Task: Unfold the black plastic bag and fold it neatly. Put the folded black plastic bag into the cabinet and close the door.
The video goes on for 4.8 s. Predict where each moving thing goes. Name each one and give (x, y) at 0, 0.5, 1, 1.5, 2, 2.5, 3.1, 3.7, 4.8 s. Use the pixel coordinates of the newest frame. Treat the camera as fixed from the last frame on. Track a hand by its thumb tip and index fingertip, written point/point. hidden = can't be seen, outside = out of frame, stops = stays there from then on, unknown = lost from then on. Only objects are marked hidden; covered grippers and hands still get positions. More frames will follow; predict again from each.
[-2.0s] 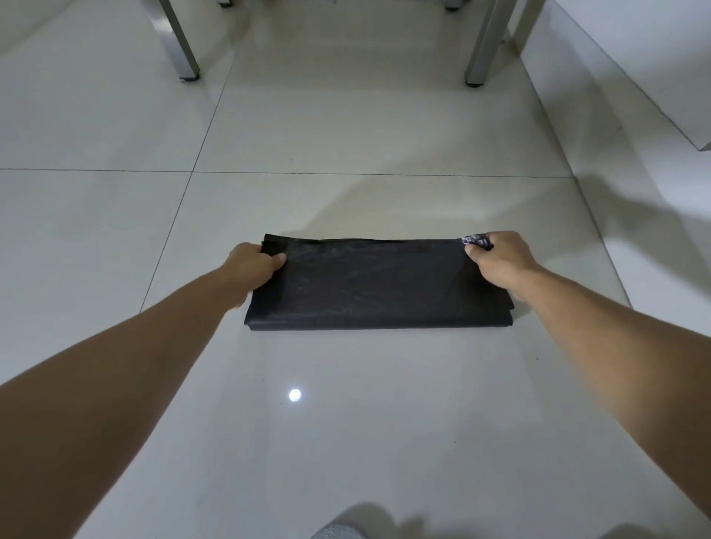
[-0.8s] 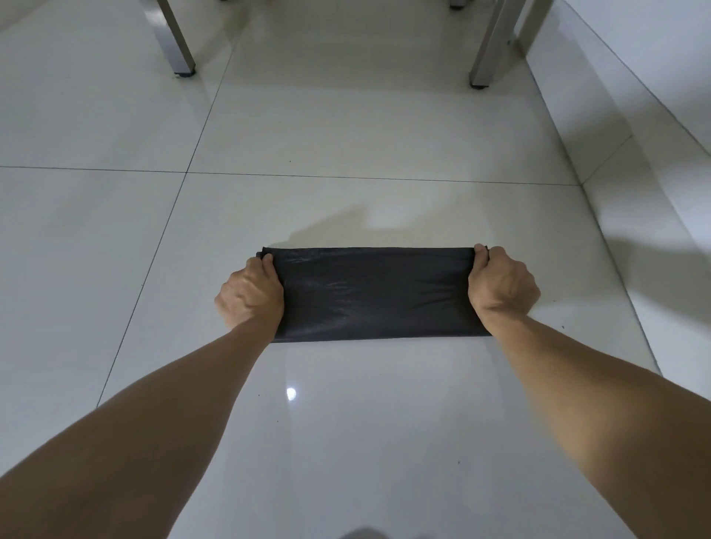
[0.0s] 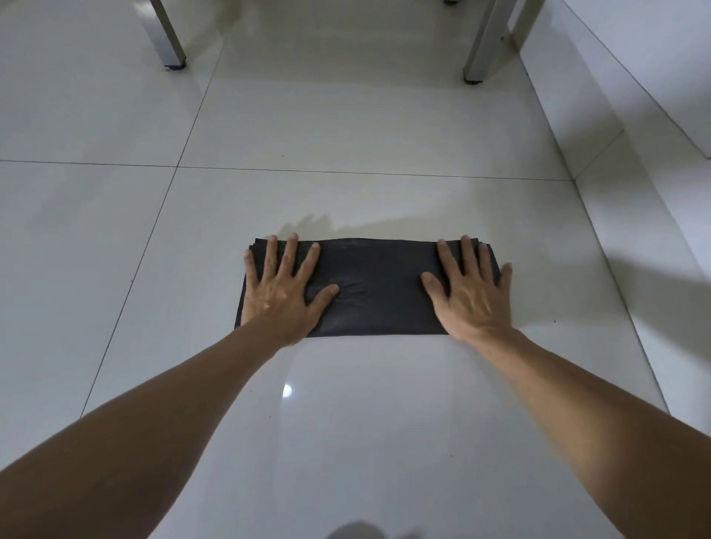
black plastic bag: (372, 287) (369, 286) (373, 264) (367, 244) (365, 244) (376, 248) (376, 248) (369, 237) outside
left hand: (332, 284)/(313, 242) (290, 271)/(274, 238) (275, 240)/(279, 226) (267, 282)/(273, 264) (353, 230)/(354, 199) (332, 233)/(310, 200) (288, 225)/(282, 197) (267, 206)/(268, 203) outside
right hand: (429, 274)/(445, 242) (451, 275)/(458, 237) (474, 240)/(468, 229) (466, 283)/(450, 264) (366, 224)/(371, 198) (417, 230)/(449, 209) (456, 248)/(455, 221) (451, 217)/(457, 213) outside

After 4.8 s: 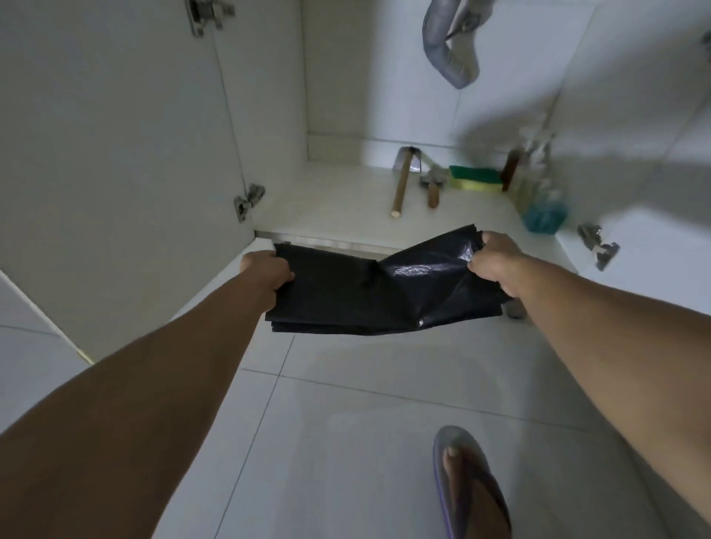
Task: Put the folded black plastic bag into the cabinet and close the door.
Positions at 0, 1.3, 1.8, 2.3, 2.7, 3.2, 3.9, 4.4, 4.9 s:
black plastic bag: (383, 290) (328, 192) (322, 183) (319, 179) stops
left hand: (297, 276)/(285, 263) (293, 214)/(278, 201) (304, 212)/(286, 203) (312, 206)/(294, 201) (313, 206)/(293, 201) (314, 200)/(289, 190) (328, 206)/(291, 189) (327, 202)/(294, 190) (323, 200)/(297, 189)
right hand: (475, 257)/(469, 250) (362, 187)/(368, 187) (338, 187)/(347, 176) (337, 183)/(344, 172) (331, 182)/(335, 169) (314, 185)/(319, 176) (325, 184)/(328, 184) (329, 182)/(332, 191) (329, 189)/(331, 186)

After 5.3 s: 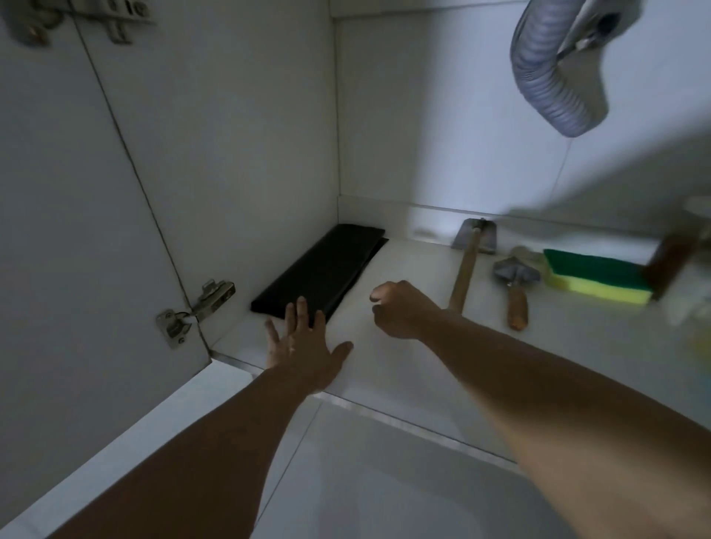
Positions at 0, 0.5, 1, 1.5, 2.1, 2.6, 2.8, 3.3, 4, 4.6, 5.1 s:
wood-grain cabinet door: (72, 261) (72, 261) (72, 261) (72, 261) (72, 261) (72, 261) (72, 261) (72, 261) (72, 261) outside outside
left hand: (348, 340)/(320, 307) (502, 479)/(453, 401) unknown
right hand: (386, 310)/(389, 317) (588, 398)/(593, 402) unknown

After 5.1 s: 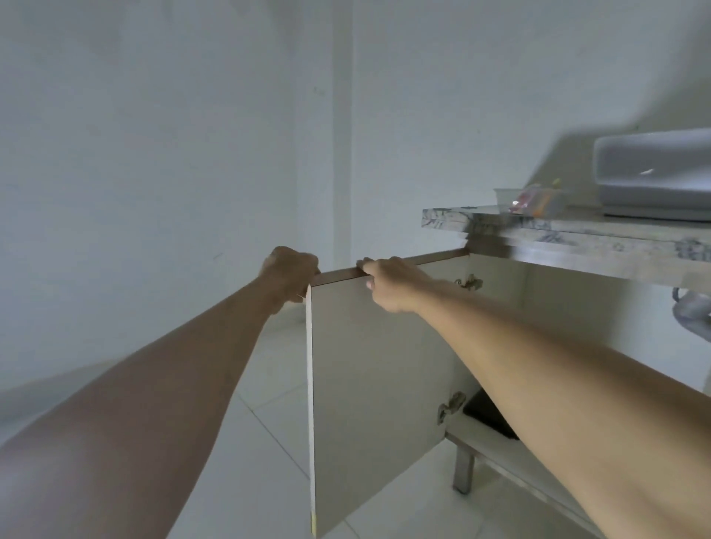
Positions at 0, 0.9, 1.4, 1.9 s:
wood-grain cabinet door: (383, 383) (569, 437) (586, 401) (583, 385)
left hand: (307, 272)/(318, 281) (586, 372)/(574, 333) (638, 400)/(601, 321) (656, 395)/(615, 314)
right hand: (375, 280)/(364, 275) (642, 325)/(643, 309) outside outside

